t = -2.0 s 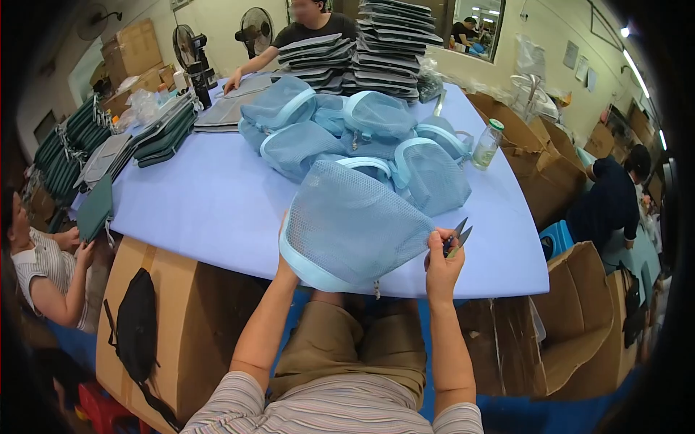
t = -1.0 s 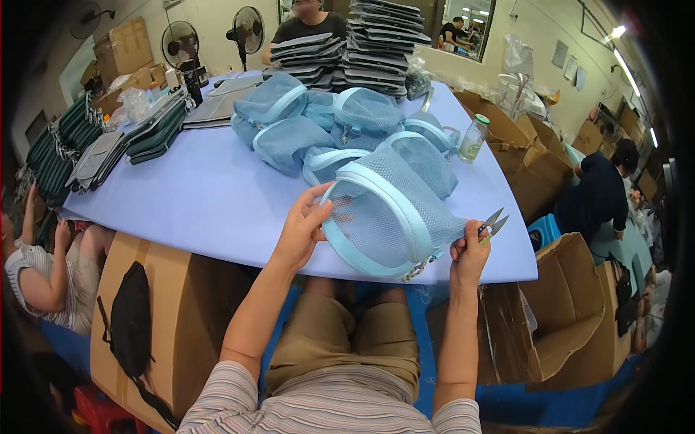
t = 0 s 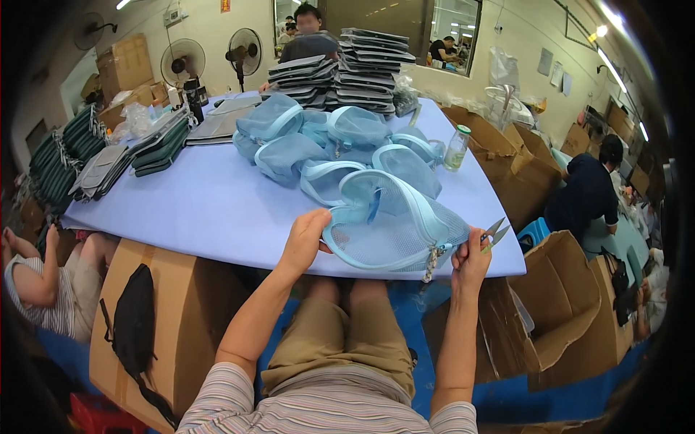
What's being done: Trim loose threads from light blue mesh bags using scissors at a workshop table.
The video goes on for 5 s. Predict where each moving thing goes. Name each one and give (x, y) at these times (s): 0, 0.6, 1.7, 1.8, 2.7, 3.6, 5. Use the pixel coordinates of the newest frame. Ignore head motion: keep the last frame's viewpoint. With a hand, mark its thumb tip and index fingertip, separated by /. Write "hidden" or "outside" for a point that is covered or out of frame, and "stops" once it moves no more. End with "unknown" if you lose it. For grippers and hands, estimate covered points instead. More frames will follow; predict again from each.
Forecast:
light blue mesh zipper bag: (391, 222) (394, 217) (421, 210) (425, 217) (422, 219) (475, 224) (375, 192)
small thread snips scissors: (492, 235) (497, 236) (489, 230) (489, 236) (492, 253) (517, 273) (423, 217)
left hand: (326, 212)/(338, 223) (324, 204)/(332, 221) (373, 212)/(378, 184) (380, 219)/(386, 191) (366, 235)/(371, 213) (435, 281)/(443, 253) (363, 219)/(364, 202)
right hand: (477, 227)/(469, 234) (481, 228)/(473, 237) (475, 229)/(473, 225) (474, 234)/(472, 231) (476, 245)/(479, 246) (520, 260)/(513, 262) (395, 220)/(402, 218)

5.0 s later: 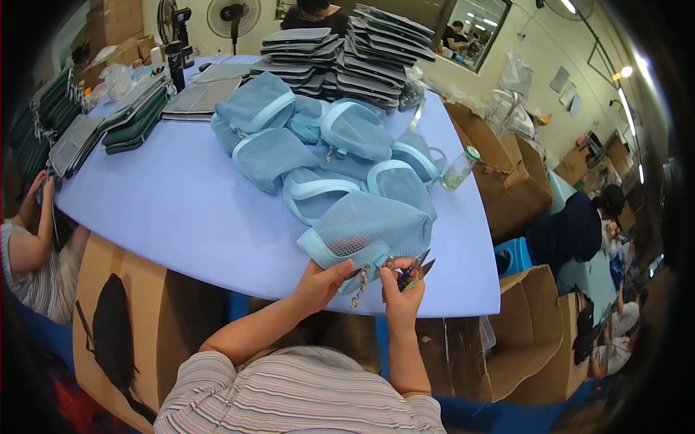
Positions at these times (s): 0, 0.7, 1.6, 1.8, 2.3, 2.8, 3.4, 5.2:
light blue mesh zipper bag: (367, 232) (371, 238) (394, 240) (392, 242) (361, 237) (337, 231) (333, 230) (341, 247)
small thread snips scissors: (414, 271) (442, 262) hidden hidden (429, 253) (410, 239) (392, 228) hidden
left hand: (350, 265)/(353, 239) (380, 288)/(389, 252) (403, 355)/(419, 330) (398, 339)/(411, 314) (388, 298)/(376, 264) (362, 267)/(354, 249) (346, 248)/(341, 240) (337, 241)/(336, 232)
right hand: (384, 268)/(392, 267) (419, 259)/(416, 265) (438, 257)/(423, 243) (437, 255)/(423, 242) (409, 250)/(413, 245) (383, 239)/(388, 240) (362, 239)/(369, 235) (364, 231)/(377, 222)

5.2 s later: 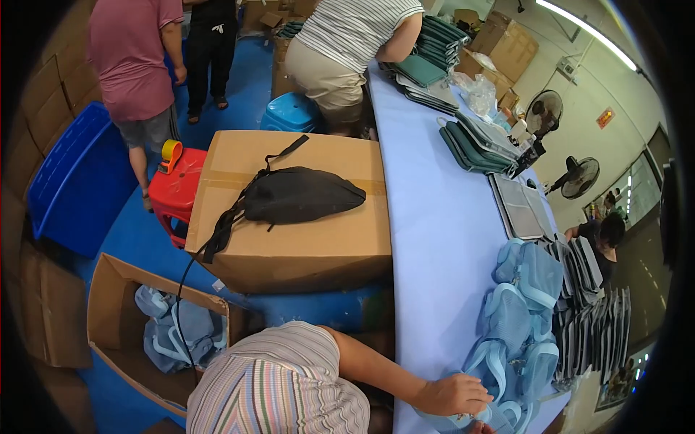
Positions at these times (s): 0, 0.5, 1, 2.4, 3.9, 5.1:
light blue mesh zipper bag: (462, 412) (456, 419) (461, 417) (459, 408) (453, 402) (457, 373)
left hand: (470, 410)/(478, 407) (466, 417)/(475, 418) (486, 404)/(502, 403) (485, 381)/(493, 386) (466, 395)/(478, 374) (456, 342)/(460, 326)
right hand: (477, 422)/(484, 427) outside (479, 423)/(508, 416) (454, 422)/(486, 418) outside (465, 416)/(468, 414)

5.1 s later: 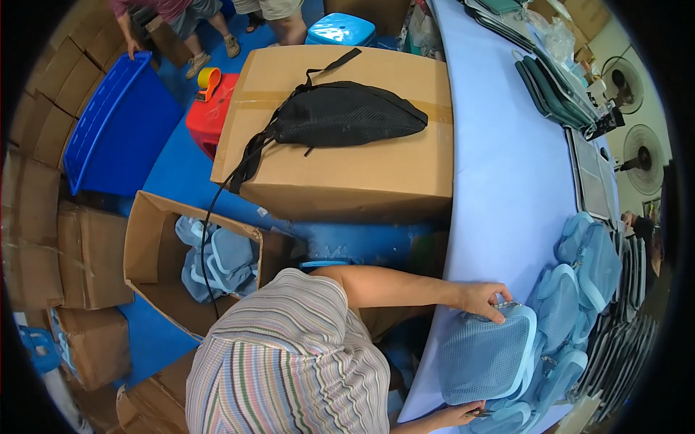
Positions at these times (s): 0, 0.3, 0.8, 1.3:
left hand: (500, 322)/(508, 302) (499, 324)/(508, 304) (502, 326)/(509, 304) (491, 336)/(512, 304)

